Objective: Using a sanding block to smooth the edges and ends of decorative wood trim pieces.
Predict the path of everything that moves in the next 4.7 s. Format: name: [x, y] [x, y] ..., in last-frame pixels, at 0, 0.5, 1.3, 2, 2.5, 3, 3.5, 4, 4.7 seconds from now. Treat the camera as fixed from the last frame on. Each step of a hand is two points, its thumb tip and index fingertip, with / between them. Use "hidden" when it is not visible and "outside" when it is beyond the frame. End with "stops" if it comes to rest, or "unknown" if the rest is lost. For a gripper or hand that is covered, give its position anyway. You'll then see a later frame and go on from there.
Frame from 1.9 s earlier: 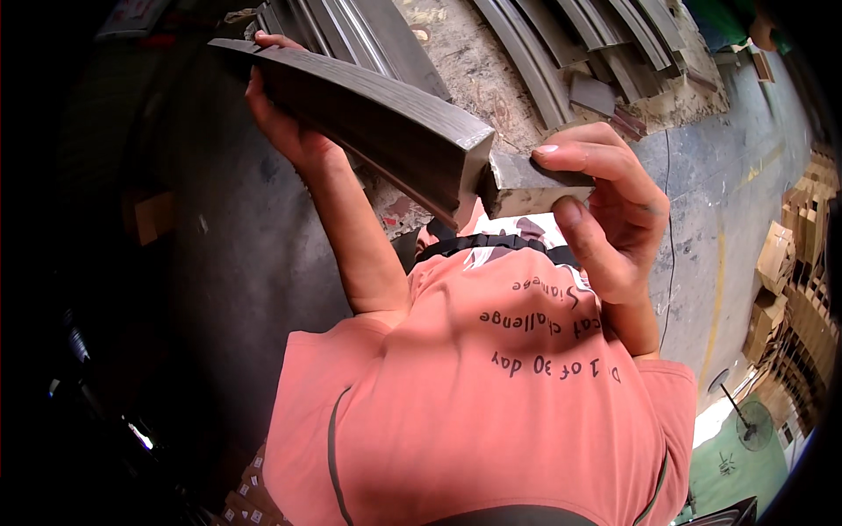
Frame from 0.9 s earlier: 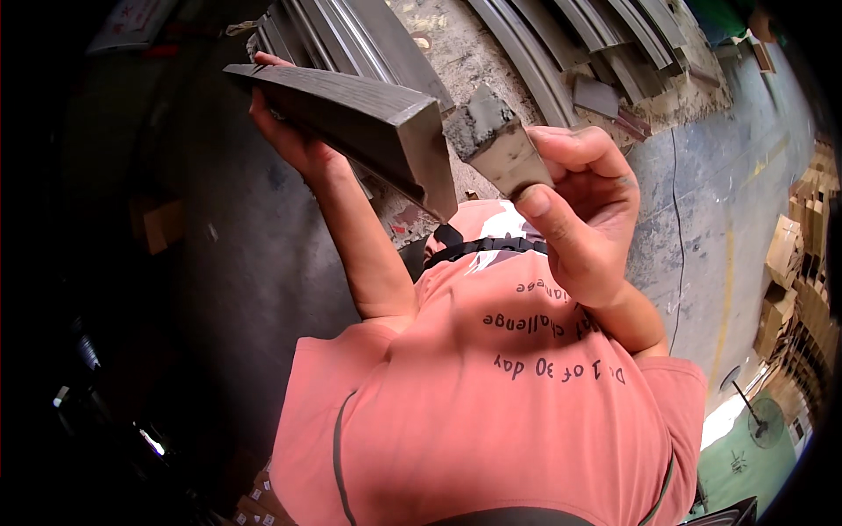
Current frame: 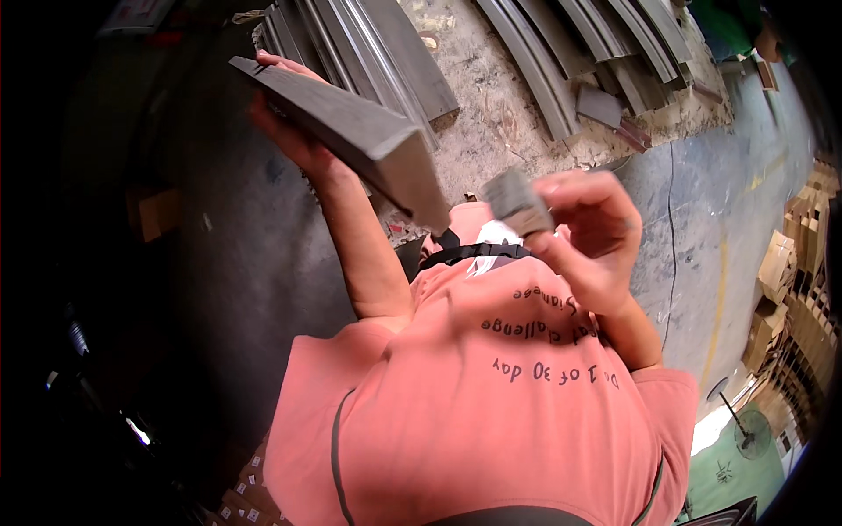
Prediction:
gray wood trim piece: [337, 125] [432, 119] [473, 122] [456, 127] [461, 131] [465, 136] [464, 133] stops
small gray sanding block: [520, 206] [617, 101] outside [578, 198] [555, 223] [546, 223] [557, 219] stops
left hand: [254, 94]/[258, 61] [357, 68]/[361, 31] [425, 59]/[463, 48] [456, 87]/[465, 103] [451, 83]/[468, 111] [456, 82]/[471, 111] [455, 82]/[467, 105] [454, 82]/[466, 102] [446, 82]/[463, 95]
right hand: [528, 242]/[546, 191] [636, 142]/[612, 83] [498, 15]/outside [610, 222]/[587, 157] [574, 249]/[565, 203] [567, 252]/[554, 207] [578, 252]/[564, 213] [577, 248]/[566, 208] [581, 242]/[563, 201]

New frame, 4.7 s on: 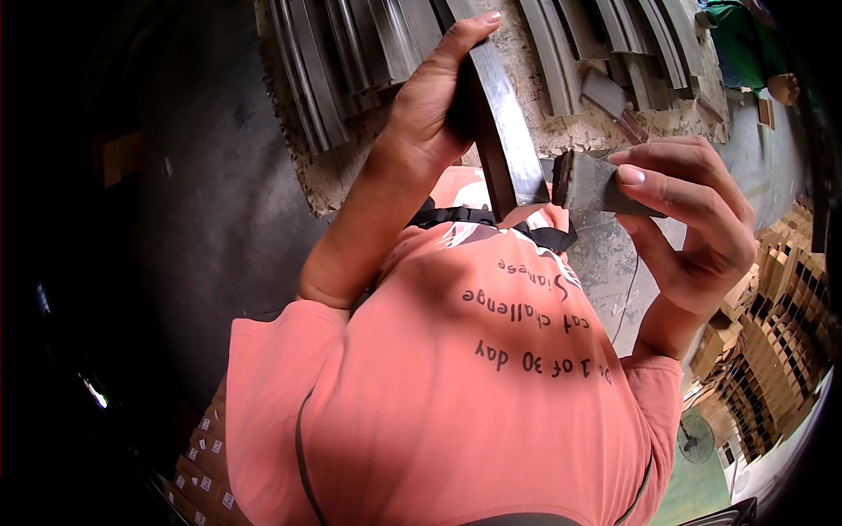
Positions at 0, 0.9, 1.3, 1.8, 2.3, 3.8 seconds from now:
gray wood trim piece: [487, 74] [428, 74] [416, 81] [447, 79] [450, 81] [451, 73]
small gray sanding block: [603, 185] [575, 169] [561, 186] [543, 187] [542, 193] [552, 173]
left hand: [480, 21]/[492, 40] [404, 4]/[482, 16] [377, 3]/[464, 9] outside/[481, 16] outside/[485, 19] outside/[492, 14]
right hand: [613, 217]/[617, 168] [578, 219]/[611, 157] [581, 211]/[580, 160] [559, 205]/[564, 155] [574, 211]/[578, 161] [551, 234]/[600, 175]

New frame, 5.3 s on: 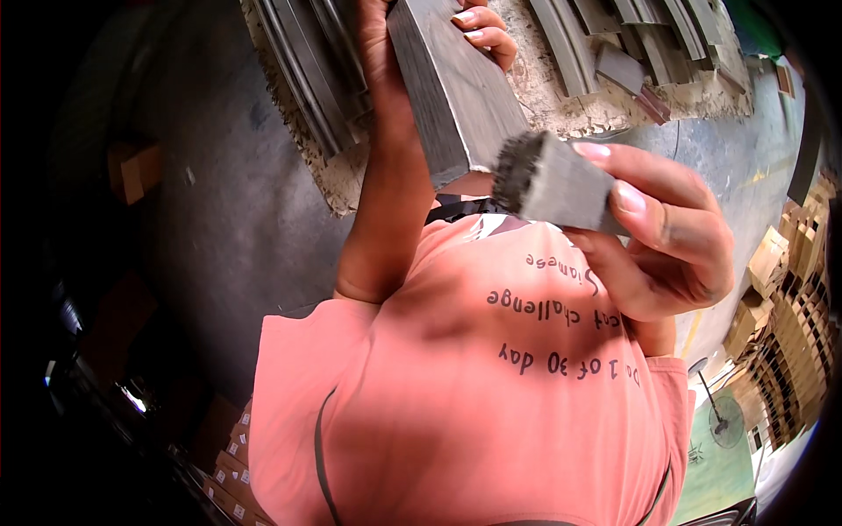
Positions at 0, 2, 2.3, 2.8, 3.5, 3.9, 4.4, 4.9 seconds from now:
gray wood trim piece: [442, 59] [409, 60] [412, 55] [396, 51] [385, 42] [388, 30] [389, 37] [386, 40]
small gray sanding block: [563, 187] [538, 175] [559, 172] [577, 166] [535, 134] [565, 160] [557, 156] [549, 154]
right hand: [557, 229]/[612, 191] [546, 196]/[572, 170] [566, 197]/[589, 170] [584, 187]/[609, 170] [534, 185]/[579, 96] [577, 199]/[597, 143] [576, 190]/[579, 137] [561, 191]/[569, 139]

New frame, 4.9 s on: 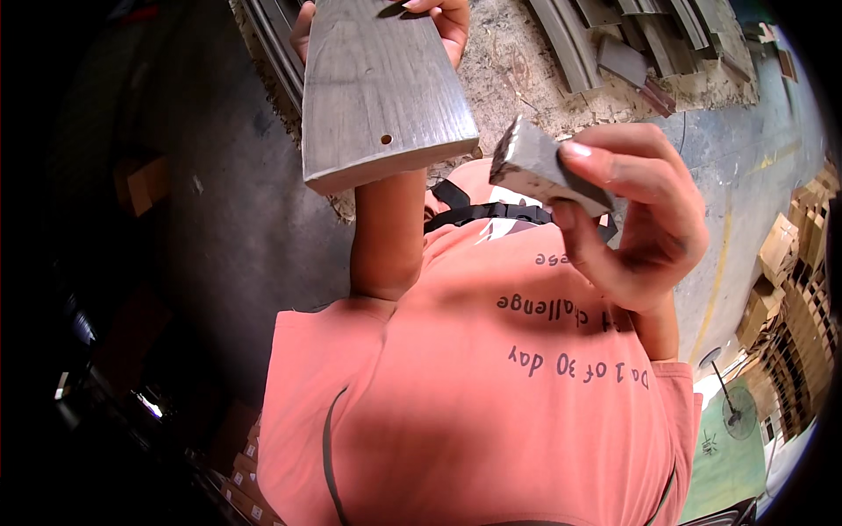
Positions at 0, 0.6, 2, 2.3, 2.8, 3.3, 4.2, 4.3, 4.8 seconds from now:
gray wood trim piece: [374, 53] [341, 47] [358, 56] [355, 55] [355, 55] [359, 51] [356, 47] [362, 47] [379, 44]
small gray sanding block: [547, 167] [580, 143] [510, 142] [487, 161] [491, 149] [479, 132] [516, 134] [525, 136] [532, 128]
right hand: [562, 203]/[567, 152] [574, 188]/[589, 104] [497, 186]/[540, 115] [487, 198]/[513, 131] [487, 195]/[507, 116] [482, 183]/[504, 101] [491, 178]/[543, 104] [488, 180]/[538, 102] [488, 176]/[555, 111]

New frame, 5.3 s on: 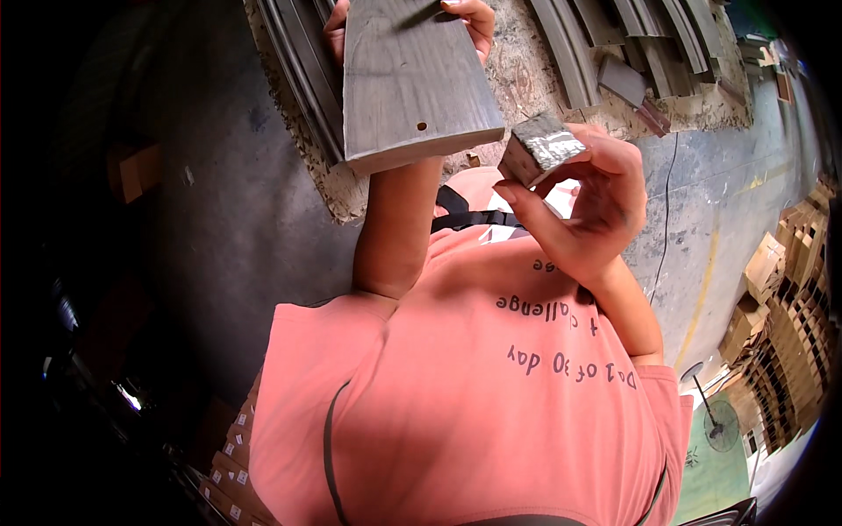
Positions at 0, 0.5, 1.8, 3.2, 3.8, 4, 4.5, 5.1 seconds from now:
gray wood trim piece: [405, 50] [419, 49] [455, 34] [474, 13] [476, 13] [478, 18] [483, 18] [468, 37]
small gray sanding block: [539, 150] [558, 156] [571, 151] [579, 140] [628, 142] [615, 147] [584, 156] [659, 161]
right hand: [495, 192]/[562, 135] [502, 197]/[580, 145] [499, 184]/[578, 143] [540, 159]/[609, 139] [638, 165]/[608, 134] [630, 169]/[594, 140] [579, 163]/[620, 139] [644, 173]/[670, 148]

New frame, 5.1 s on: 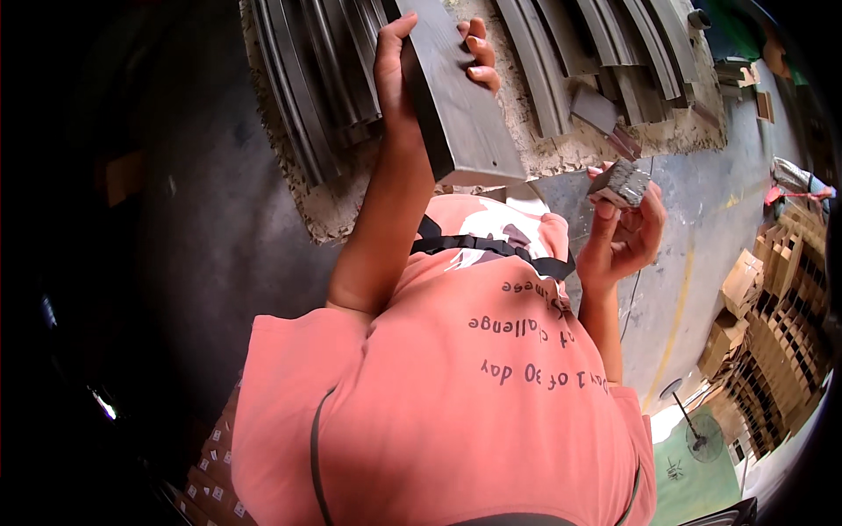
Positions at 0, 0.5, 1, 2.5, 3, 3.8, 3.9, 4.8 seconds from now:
gray wood trim piece: [445, 72] [423, 95] [398, 129] [380, 138] [381, 128] [392, 133] [393, 133] [381, 136]
small gray sanding block: [618, 185] [515, 186] [428, 223] [423, 179] [439, 189] [411, 209] [408, 210] [422, 176]
left hand: [407, 7]/[470, 17] [428, 52]/[440, 70] [409, 98]/[425, 108] [376, 93]/[411, 99] [375, 86]/[409, 98] [386, 88]/[416, 89] [386, 86]/[417, 88] [373, 89]/[412, 92]
right hand: [604, 197]/[629, 173] [530, 182]/[524, 149] [435, 201]/[420, 195] [439, 162]/[404, 137] [473, 195]/[434, 157] [450, 207]/[390, 192] [448, 205]/[391, 188] [453, 181]/[413, 158]

